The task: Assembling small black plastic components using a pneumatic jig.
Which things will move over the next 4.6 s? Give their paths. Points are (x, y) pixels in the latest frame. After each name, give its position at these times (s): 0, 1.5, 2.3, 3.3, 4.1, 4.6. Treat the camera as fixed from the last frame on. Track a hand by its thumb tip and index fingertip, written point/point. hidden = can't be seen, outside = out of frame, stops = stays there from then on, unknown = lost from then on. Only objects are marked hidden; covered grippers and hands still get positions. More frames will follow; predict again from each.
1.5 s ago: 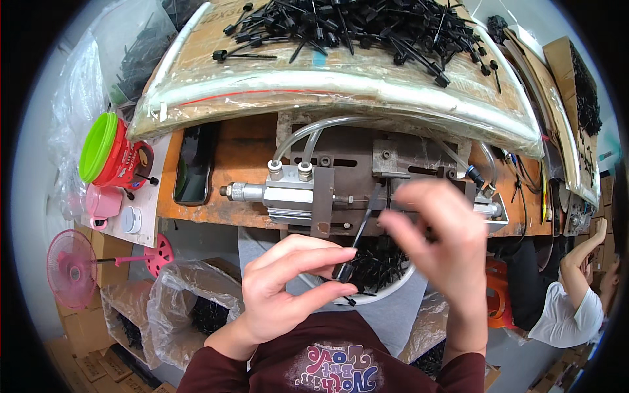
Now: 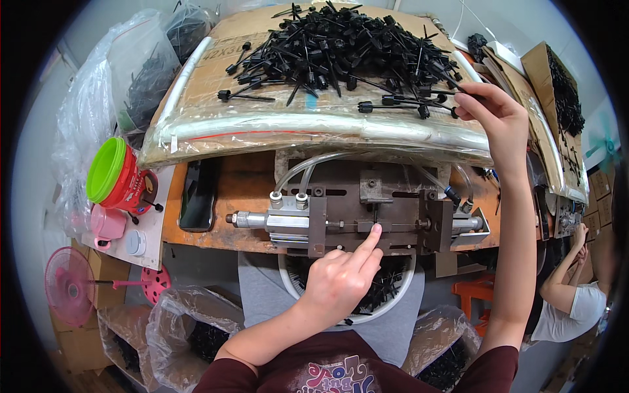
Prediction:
black plastic stem with knob: (452, 84) (375, 219) hidden hidden hidden hidden
black plastic stem with knob: hidden (415, 272) (375, 219) hidden hidden hidden
black plastic stem with knob: hidden hidden (414, 99) (404, 244) (374, 219) (373, 239)
black plastic stem with knob: hidden hidden hidden hidden (438, 255) (396, 259)
black plastic stem with knob: hidden hidden hidden hidden (434, 279) (414, 289)
black plastic stem with knob: hidden hidden hidden hidden (454, 285) (429, 295)
left hand: (372, 271)/(374, 257) (379, 277)/(385, 248) (373, 275)/(375, 260) (386, 288)/(389, 241) (372, 271)/(376, 253) (391, 304)/(399, 281)
right hand: (462, 97)/(461, 87) (430, 271)/(430, 255) (427, 104)/(433, 88) (435, 223)/(436, 218) (415, 287)/(431, 254) (385, 296)/(409, 258)

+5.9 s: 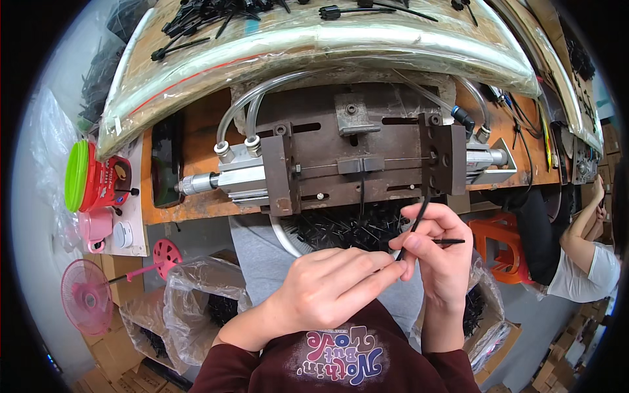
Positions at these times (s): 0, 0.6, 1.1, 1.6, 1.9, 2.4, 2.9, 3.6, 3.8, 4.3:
black plastic stem with knob: (415, 226) (359, 159) (361, 179) hidden hidden hidden hidden hidden hidden hidden
black plastic stem with knob: (442, 242) (425, 235) (419, 227) (415, 250) (411, 249) (410, 252) (410, 252) (406, 252) (403, 235) (364, 158)
left hand: (384, 280)/(398, 266) (362, 220)/(362, 202) (386, 285)/(401, 266) (377, 310)/(394, 295) (378, 304)/(387, 291) (374, 303)/(387, 289) (373, 303)/(385, 289) (373, 299)/(384, 284) (370, 291)/(381, 274) (364, 223)/(367, 203)
right hand: (405, 241)/(407, 210) (416, 242)/(413, 231) (404, 241)/(418, 241) (441, 205)/(422, 211) (442, 211)/(416, 218) (438, 213)/(411, 222) (431, 222)/(414, 224) (419, 233)/(405, 234) (397, 240)/(391, 236) (406, 225)/(405, 215)

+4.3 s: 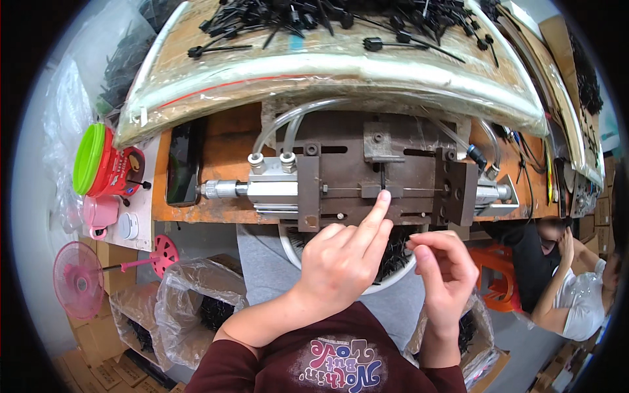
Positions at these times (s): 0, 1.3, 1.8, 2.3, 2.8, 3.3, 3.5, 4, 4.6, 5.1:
black plastic stem with knob: hidden (408, 97) (385, 206) (383, 180) (382, 181) hidden hidden hidden hidden hidden
black plastic stem with knob: hidden (432, 87) (469, 208) (434, 229) (408, 213) (383, 179) (383, 178) (384, 210) hidden hidden
left hand: (376, 243)/(381, 225) (377, 267)/(362, 196) (373, 262)/(383, 243) (376, 240)/(382, 223) (374, 241)/(383, 225) (366, 317)/(372, 286) (375, 317)/(379, 287) (382, 330)/(385, 309) (395, 331)/(396, 316) (381, 309)/(383, 294)
right hand: (415, 248)/(415, 239) (433, 97)/(425, 65) (453, 195)/(461, 175) (406, 260)/(422, 239) (399, 259)/(405, 246) (382, 239)/(383, 226) (383, 240)/(384, 228) (387, 37)/(389, 22) (374, 33)/(382, 27) (408, 45)/(416, 36)

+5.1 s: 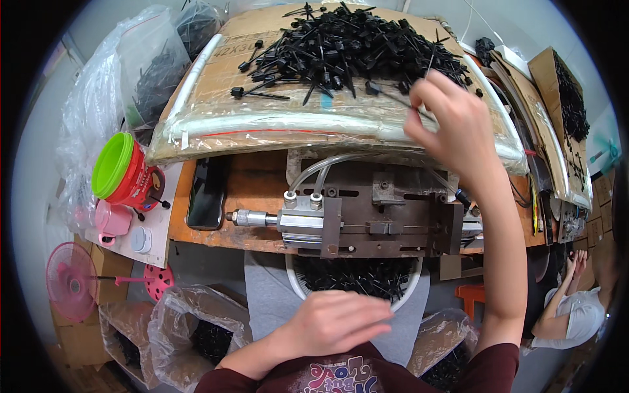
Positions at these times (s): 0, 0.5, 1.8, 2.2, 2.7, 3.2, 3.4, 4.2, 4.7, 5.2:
black plastic stem with knob: (395, 99) (390, 284) (396, 294) (398, 272) (389, 221) (388, 219) (389, 238) hidden hidden hidden
left hand: (385, 326)/(388, 312) (369, 310)/(387, 278) (374, 334)/(382, 316) (377, 316)/(385, 299) (382, 271)/(385, 257) (384, 270)/(388, 258) (386, 292)/(388, 277) (379, 335)/(390, 316) (386, 332)/(393, 318) (413, 311)/(421, 291)
right hand: (415, 111)/(422, 105) (417, 272)/(422, 259) (410, 267)/(405, 267) (399, 273)/(394, 270) (414, 280)/(409, 277) (424, 60)/(426, 52) (355, 18)/(369, 8) (402, 72)/(393, 53) (429, 66)/(426, 55) (483, 96)/(478, 76)

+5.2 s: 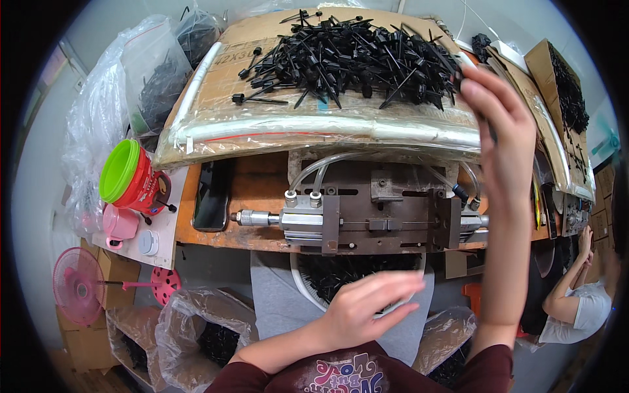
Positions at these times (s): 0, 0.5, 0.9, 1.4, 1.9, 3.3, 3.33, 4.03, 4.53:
black plastic stem with knob: hidden (400, 191) (380, 243) (386, 266) (386, 302) (386, 219) (386, 218) hidden hidden
black plastic stem with knob: hidden hidden hidden hidden (367, 250) (354, 259) (353, 258) (374, 268) (393, 273)
black plastic stem with knob: hidden (382, 182) (354, 226) (363, 245) (354, 242) (338, 245) (337, 244) (356, 253) (371, 274)
black plastic stem with knob: hidden hidden (348, 247) (357, 261) (335, 263) (329, 270) (329, 269) (348, 272) hidden
left hand: (413, 306)/(420, 286) (401, 247)/(380, 189) (367, 235)/(393, 243) (374, 252)/(387, 259) (380, 262)/(383, 269) (347, 258)/(365, 263) (347, 258)/(365, 263) (368, 263)/(387, 265) (379, 292)/(381, 293)
right hand: (470, 89)/(465, 69) (391, 228)/(402, 207) (377, 283)/(379, 257) (384, 309)/(382, 292) (380, 332)/(388, 315) (391, 266)/(389, 253) (391, 266)/(389, 253) (378, 309)/(379, 296) (405, 278)/(405, 254)

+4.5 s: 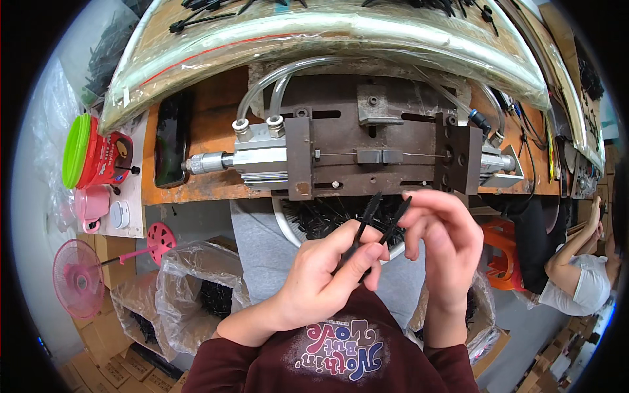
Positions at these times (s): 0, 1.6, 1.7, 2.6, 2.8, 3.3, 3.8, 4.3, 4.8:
black plastic stem with knob: (393, 224) (420, 245) (420, 245) (416, 245) (415, 245) (397, 190) (380, 147) (382, 176) hidden
black plastic stem with knob: (364, 224) (334, 345) (334, 345) (333, 343) (332, 341) (368, 291) (396, 245) (414, 241) (403, 297)
black plastic stem with knob: hidden (322, 336) (322, 336) (320, 333) (320, 331) (353, 293) (383, 247) (351, 294) (327, 356)
left hand: (374, 249)/(378, 249) (362, 295)/(385, 284) (363, 295)/(384, 284) (375, 299)/(382, 285) (374, 300)/(382, 283) (377, 249)/(383, 232) (376, 210)/(380, 193) (387, 278)/(402, 240) (373, 336)/(382, 326)
right hand: (410, 233)/(410, 199) (441, 215)/(426, 212) (442, 217)/(426, 213) (430, 225)/(419, 220) (428, 225)/(416, 220) (406, 217)/(403, 206) (415, 241)/(417, 227) (439, 228)/(443, 223) (453, 261)/(416, 256)

